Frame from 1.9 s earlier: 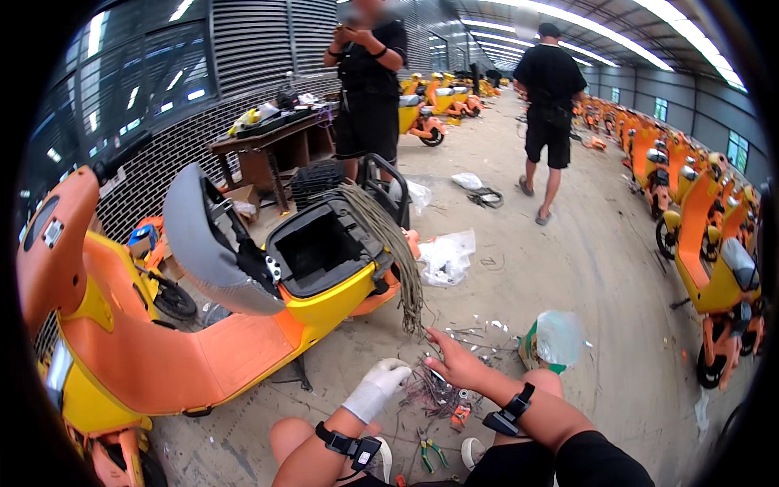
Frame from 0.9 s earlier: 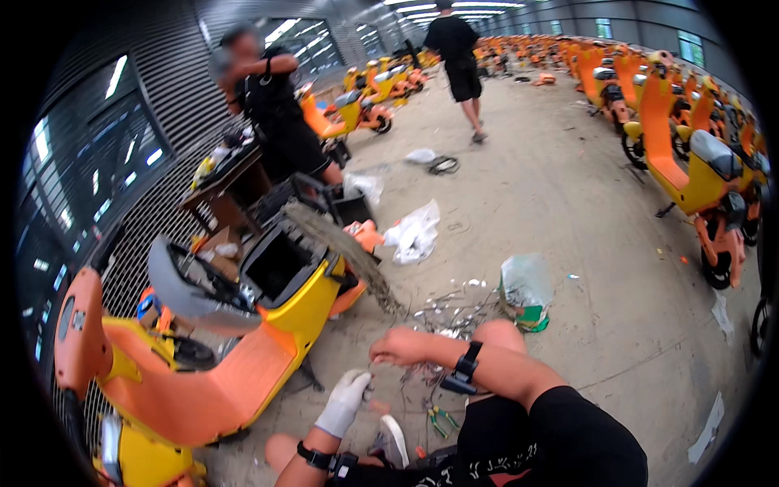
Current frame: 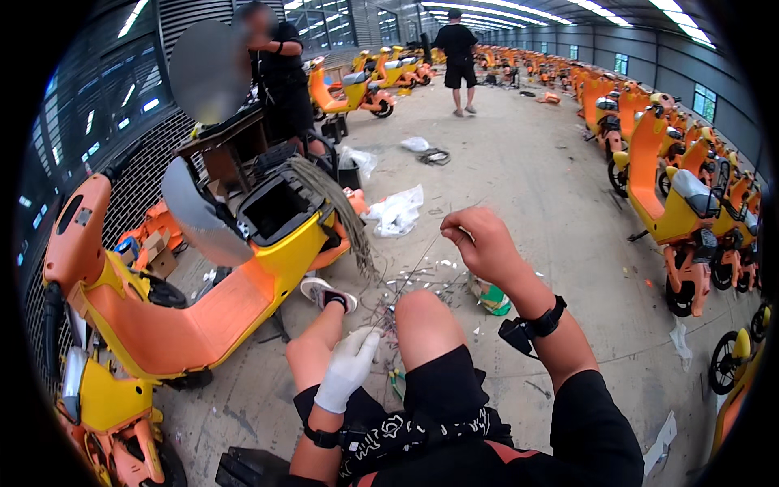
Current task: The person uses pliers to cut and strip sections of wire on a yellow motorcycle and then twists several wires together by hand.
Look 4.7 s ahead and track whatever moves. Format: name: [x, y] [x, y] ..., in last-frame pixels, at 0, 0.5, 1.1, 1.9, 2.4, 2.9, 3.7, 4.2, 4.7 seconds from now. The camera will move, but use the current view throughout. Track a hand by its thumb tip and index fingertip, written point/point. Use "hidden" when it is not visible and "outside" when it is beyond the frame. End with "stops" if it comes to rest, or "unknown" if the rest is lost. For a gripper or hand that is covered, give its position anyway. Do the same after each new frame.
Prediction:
green and yellow pliers: [397, 382] [397, 382] [397, 382] [397, 382] [394, 374] [393, 370] [396, 339] [359, 350] [289, 373]
thin wire piece: [411, 275] [409, 291] [392, 334] [374, 350] [356, 355] hidden hidden hidden hidden
left hand: [372, 340]/[377, 338] [387, 340]/[382, 326] [382, 352]/[365, 341] [367, 354]/[377, 355] [356, 363]/[363, 365] [367, 366]/[374, 366] [376, 348]/[383, 352] [387, 354]/[393, 355] [384, 371]/[392, 372]
right hand: [449, 232]/[450, 229] [443, 264]/[441, 261] [412, 324]/[411, 321] [401, 330]/[403, 323] [394, 398]/[405, 397] [397, 387]/[406, 384] [404, 337]/[408, 342] [385, 355]/[378, 347] [380, 393]/[391, 404]

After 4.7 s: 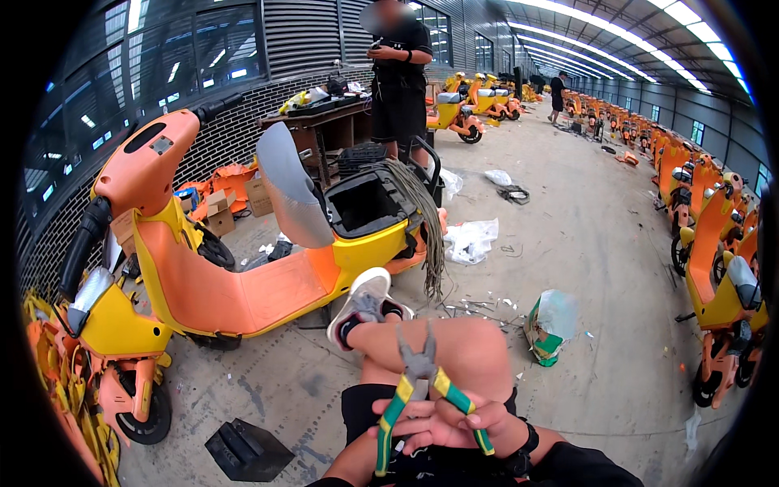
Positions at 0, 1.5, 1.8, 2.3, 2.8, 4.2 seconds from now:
green and yellow pliers: [422, 382] [407, 344] [412, 349] [414, 334] [432, 316] [400, 366]
thin wire piece: hidden hidden hidden hidden [363, 335] [378, 345]
left hand: [426, 393]/[433, 396] [422, 377]/[432, 377] [426, 375]/[436, 374] [414, 378]/[422, 376] [362, 350]/[374, 345] [373, 355]/[377, 354]
right hand: [470, 416]/[468, 429] [422, 364]/[405, 362] [423, 368]/[407, 362] [432, 349]/[427, 352] [455, 327]/[450, 338] [416, 390]/[413, 388]

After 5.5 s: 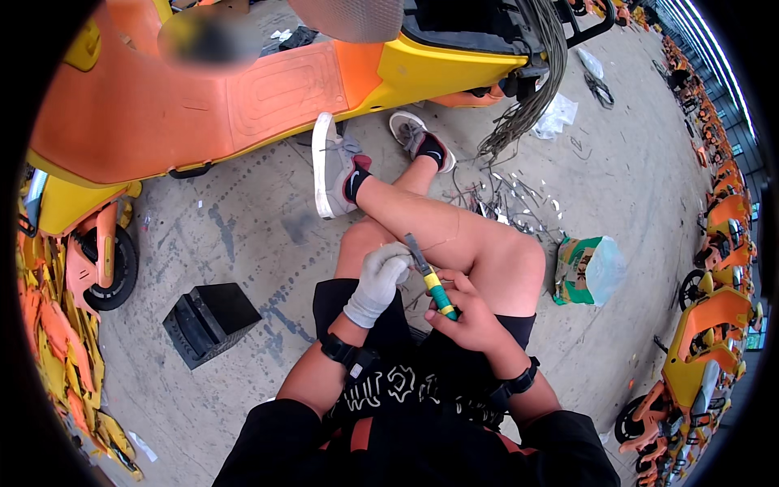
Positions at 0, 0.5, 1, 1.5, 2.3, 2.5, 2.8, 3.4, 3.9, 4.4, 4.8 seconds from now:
green and yellow pliers: [431, 280] [432, 277] [429, 279] [434, 276] [438, 277] [432, 278] [430, 279] [436, 290] [441, 298] [446, 298] [451, 297]
thin wire piece: [424, 250] [418, 249] [416, 252] [423, 246] [426, 247] [425, 244] [420, 245] [424, 258] [426, 268] [420, 266] [408, 256]
left hand: [401, 259]/[410, 265] [400, 260]/[412, 260] [402, 250]/[408, 259] [399, 249]/[408, 263] [405, 252]/[417, 266] [404, 257]/[415, 261] [402, 254]/[412, 258] [411, 270]/[420, 274] [408, 273]/[421, 283] [406, 267]/[419, 278] [387, 260]/[403, 264]
right hand: [429, 317]/[435, 311] [431, 316]/[434, 309] [430, 313]/[433, 306] [440, 315]/[437, 316] [444, 317]/[439, 317] [434, 316]/[432, 308] [432, 315]/[432, 308] [437, 333]/[435, 325] [443, 342]/[438, 337] [459, 337]/[450, 339] [464, 344]/[454, 342]

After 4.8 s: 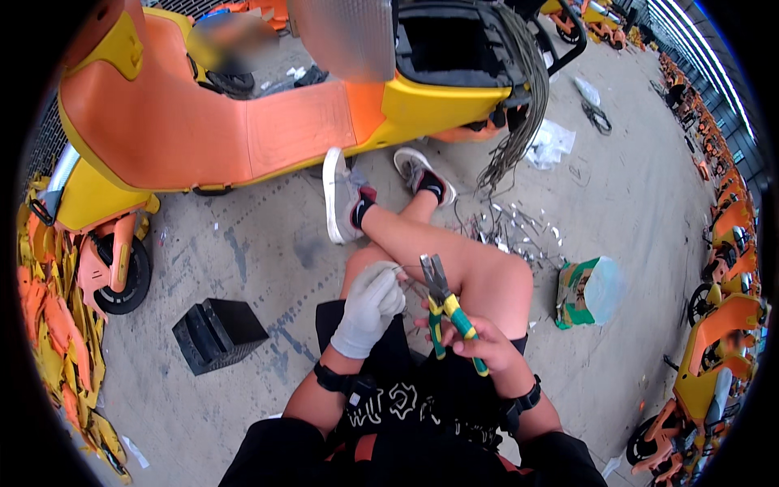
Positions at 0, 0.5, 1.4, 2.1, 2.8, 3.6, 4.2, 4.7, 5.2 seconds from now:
green and yellow pliers: [444, 306] [556, 298] hidden hidden hidden hidden hidden hidden hidden
thin wire piece: [405, 269] [393, 248] [411, 270] [460, 441] outside [507, 262] [473, 235] [505, 239] [493, 224]
left hand: [387, 272]/[400, 277] [362, 257]/[375, 257] [398, 273]/[412, 276] [446, 449]/[449, 439] outside [493, 242]/[488, 237] [448, 204]/[444, 206] [459, 215]/[458, 204] [459, 205]/[464, 194]
right hand: [457, 350]/[447, 348] [560, 304]/[545, 317] [498, 351]/[502, 352] [456, 454]/[467, 438] outside [527, 285]/[523, 288] [502, 263]/[500, 272] [516, 250]/[508, 253] [514, 229]/[503, 230]

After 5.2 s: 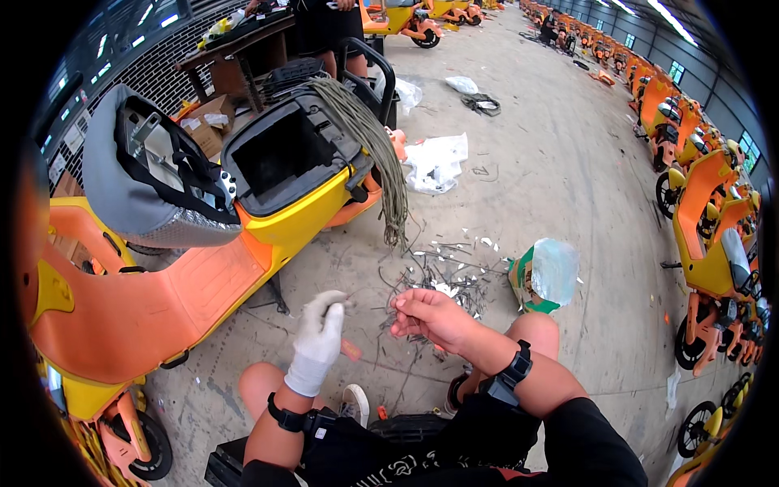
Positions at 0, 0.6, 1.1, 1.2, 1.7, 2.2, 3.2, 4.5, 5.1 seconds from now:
thin wire piece: [380, 307] [386, 313] [400, 314] [398, 319] [396, 307] [413, 307] [407, 314] [414, 305] [416, 312]
left hand: [341, 309]/[345, 293] [378, 310]/[395, 306] [389, 321]/[400, 323] [399, 332]/[408, 337] [390, 322]/[400, 322] [404, 333]/[415, 324] [409, 343]/[417, 339] [395, 332]/[400, 330] [389, 331]/[389, 334]
right hand: [401, 301]/[393, 306] [382, 325]/[381, 327] [406, 290]/[399, 315] [405, 290]/[389, 312] [423, 267]/[415, 274] [424, 269]/[417, 273] [408, 285]/[400, 290] [444, 240]/[437, 248] [445, 250]/[439, 261]

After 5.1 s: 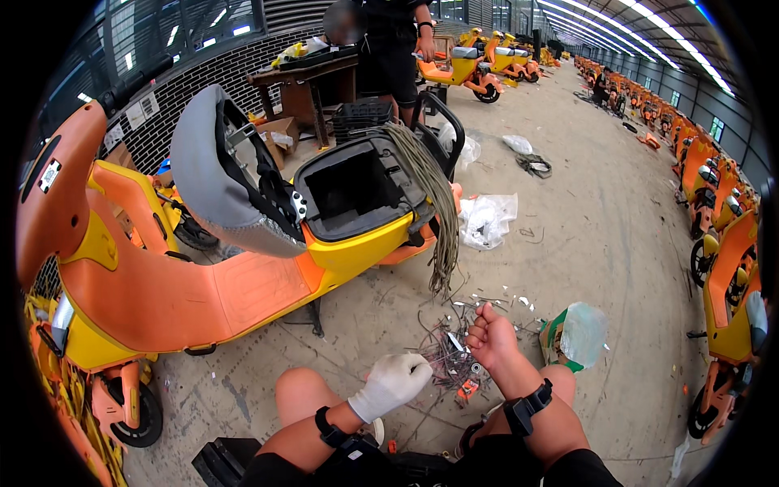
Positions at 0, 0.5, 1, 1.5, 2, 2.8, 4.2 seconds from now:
thin wire piece: [453, 354] [455, 348] [463, 347] [471, 338] [473, 344] hidden hidden
left hand: [426, 367]/[425, 370] [427, 365]/[427, 368] [422, 371]/[422, 372] [419, 373]/[421, 373] [400, 375]/[404, 376] [394, 357]/[398, 354] [420, 303]/[427, 301]
right hand: [488, 303]/[482, 312] [496, 296]/[489, 306] [516, 287]/[510, 295] [544, 274]/[537, 280] [572, 278]/[565, 280] [566, 276]/[564, 279] [518, 289]/[511, 302]

